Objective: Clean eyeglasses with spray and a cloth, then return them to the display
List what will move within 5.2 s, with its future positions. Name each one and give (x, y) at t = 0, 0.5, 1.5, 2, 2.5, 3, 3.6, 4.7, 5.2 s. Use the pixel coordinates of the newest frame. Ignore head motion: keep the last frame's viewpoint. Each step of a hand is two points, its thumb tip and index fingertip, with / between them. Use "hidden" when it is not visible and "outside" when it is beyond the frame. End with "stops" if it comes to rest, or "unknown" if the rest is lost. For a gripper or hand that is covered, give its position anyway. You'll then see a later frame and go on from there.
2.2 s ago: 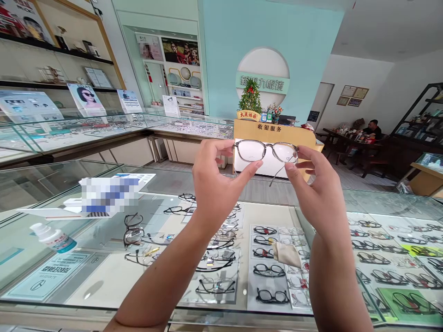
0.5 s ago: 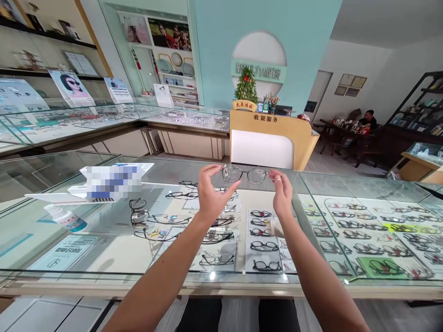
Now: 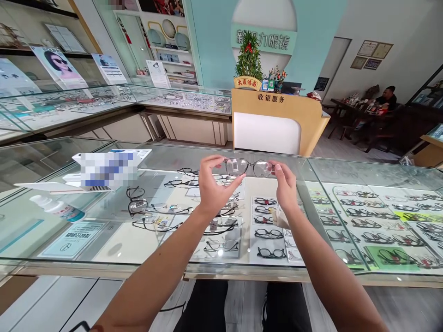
gray translucent-frame eyeglasses: (249, 168) (250, 169) (252, 170) (252, 180) (250, 173) (247, 176) (203, 183) (164, 208) (176, 195)
black-frame eyeglasses: (181, 183) (181, 183) (181, 183) (181, 183) (181, 183) (181, 183) (181, 183) (181, 183) (192, 183)
left hand: (244, 175)/(223, 161) (245, 176)/(224, 162) (245, 176)/(230, 160) (251, 187)/(246, 167) (253, 181)/(252, 183) (248, 177)/(245, 181) (215, 185)/(210, 185) (175, 198)/(176, 198) (182, 188)/(183, 185)
right hand: (277, 165)/(267, 164) (274, 164)/(264, 167) (273, 167)/(264, 168) (259, 183)/(258, 185) (254, 179)/(252, 181) (251, 183)/(249, 183) (258, 180)/(262, 186) (260, 181)/(265, 181) (258, 182)/(265, 181)

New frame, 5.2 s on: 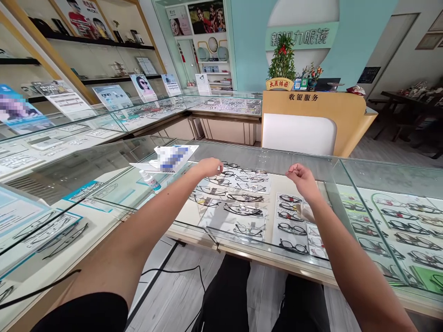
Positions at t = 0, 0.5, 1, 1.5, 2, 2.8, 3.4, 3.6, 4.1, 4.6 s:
black-frame eyeglasses: (228, 172) (229, 161) (284, 157) (282, 166) (283, 169) (273, 160) (276, 158) (277, 157) (280, 161) (279, 161)
left hand: (220, 175)/(220, 173) (226, 164)/(224, 163) (281, 161)/(276, 162) (282, 168)/(277, 170) (285, 173)/(280, 174) (273, 160)/(269, 163) (274, 164)/(273, 165) (274, 163)/(273, 166) (276, 168)/(273, 171) (277, 164)/(274, 168)
right hand: (285, 173)/(291, 174) (287, 172)/(291, 171) (287, 171)/(290, 170) (282, 171)/(287, 170) (282, 171)/(289, 171) (293, 170)/(303, 172) (280, 172)/(284, 172) (280, 173)/(283, 171) (291, 168)/(292, 153) (289, 168)/(287, 158)

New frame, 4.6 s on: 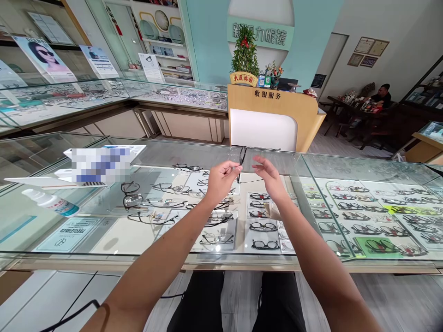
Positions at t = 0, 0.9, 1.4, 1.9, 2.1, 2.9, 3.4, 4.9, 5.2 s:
black-frame eyeglasses: (242, 164) (254, 165) (264, 164) (266, 164) (266, 162) (261, 164) (247, 171) (270, 158) (273, 158)
white spray bottle with teal label: (52, 203) (52, 203) (52, 203) (46, 209) (77, 202) (227, 168) (232, 171) (160, 162) (100, 179)
left hand: (242, 167)/(240, 170) (248, 174)/(251, 167) (121, 182)/(122, 174) (75, 206)/(43, 203) unknown
right hand: (255, 169)/(253, 159) (251, 171)/(249, 171) (260, 168)/(260, 172) (263, 168)/(263, 172) (264, 166)/(262, 169) (259, 163)/(255, 171) (248, 172)/(243, 180) (274, 157)/(268, 160) (277, 157)/(270, 160)

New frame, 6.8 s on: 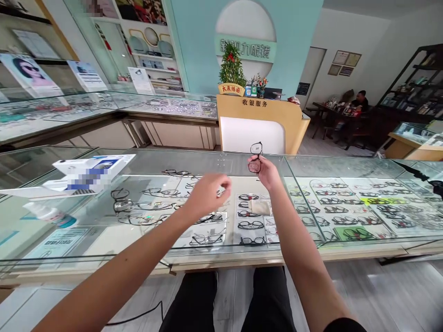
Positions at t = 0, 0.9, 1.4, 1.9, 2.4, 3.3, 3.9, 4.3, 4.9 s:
black-frame eyeglasses: (255, 157) (256, 156) (240, 166) (232, 173) (230, 174) stops
beige cleaning cloth: (260, 207) (229, 173) (224, 172) (226, 170) (225, 170) (221, 169) stops
left hand: (228, 188)/(229, 190) (229, 169)/(228, 172) (224, 165)/(224, 167) (222, 162)/(226, 172) (227, 168)/(228, 172) (228, 169)/(224, 170) (219, 158)/(226, 170) (227, 167)/(229, 168) (226, 166)/(229, 168)
right hand: (258, 155)/(253, 158) (259, 155)/(254, 158) (242, 165)/(238, 171) (233, 174)/(229, 182) (231, 173)/(228, 181) (226, 173)/(224, 181) stops

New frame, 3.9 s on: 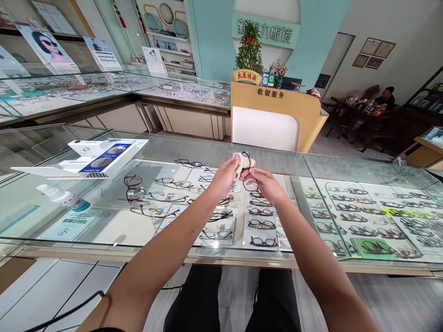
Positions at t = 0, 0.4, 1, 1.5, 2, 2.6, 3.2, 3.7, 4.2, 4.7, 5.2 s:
black-frame eyeglasses: (248, 171) (246, 172) (248, 172) (245, 173) (251, 170) (261, 161) (255, 163) (253, 164) (253, 163) (257, 160) (252, 161)
beige cleaning cloth: (242, 164) (241, 166) (241, 165) (239, 167) (235, 171) (244, 176) (249, 177) stops
left hand: (241, 153)/(246, 166) (251, 165)/(250, 165) (250, 163)/(250, 165) (251, 162)/(246, 171) (242, 155)/(248, 161) (250, 163)/(252, 169) (255, 167)/(253, 178) (259, 171)/(253, 180) (260, 182)/(257, 176) (260, 180)/(254, 179) (260, 172)/(252, 176)
right hand: (249, 169)/(243, 179) (247, 170)/(242, 181) (249, 168)/(244, 179) (245, 170)/(242, 184) (253, 165)/(249, 176) (264, 158)/(257, 165) (257, 162)/(248, 168) (254, 164)/(245, 170) (256, 162)/(247, 167) (260, 160)/(250, 161) (255, 163)/(246, 164)

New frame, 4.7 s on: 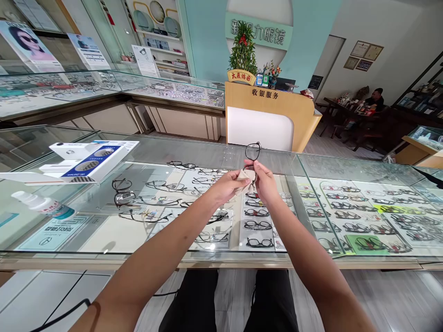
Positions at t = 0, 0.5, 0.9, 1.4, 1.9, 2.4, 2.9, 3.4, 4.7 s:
black-frame eyeglasses: (251, 161) (246, 162) (249, 162) (248, 161) (259, 158) (271, 153) (265, 158) (259, 175) (256, 94)
beige cleaning cloth: (246, 177) (243, 177) (240, 175) (241, 176) (240, 178) (258, 199) (278, 211) stops
left hand: (254, 181)/(249, 180) (254, 173)/(246, 177) (246, 166)/(243, 178) (250, 170)/(244, 176) (245, 165)/(247, 173) (262, 195)/(260, 188) (244, 168)/(243, 167) (253, 180)/(246, 156) (244, 104)/(215, 72)
right hand: (254, 161)/(244, 163) (249, 164)/(240, 165) (250, 164)/(242, 163) (248, 165)/(239, 163) (261, 160)/(255, 159) (274, 154)/(268, 153) (269, 157)/(261, 161) (262, 171)/(258, 183) (271, 118)/(294, 93)

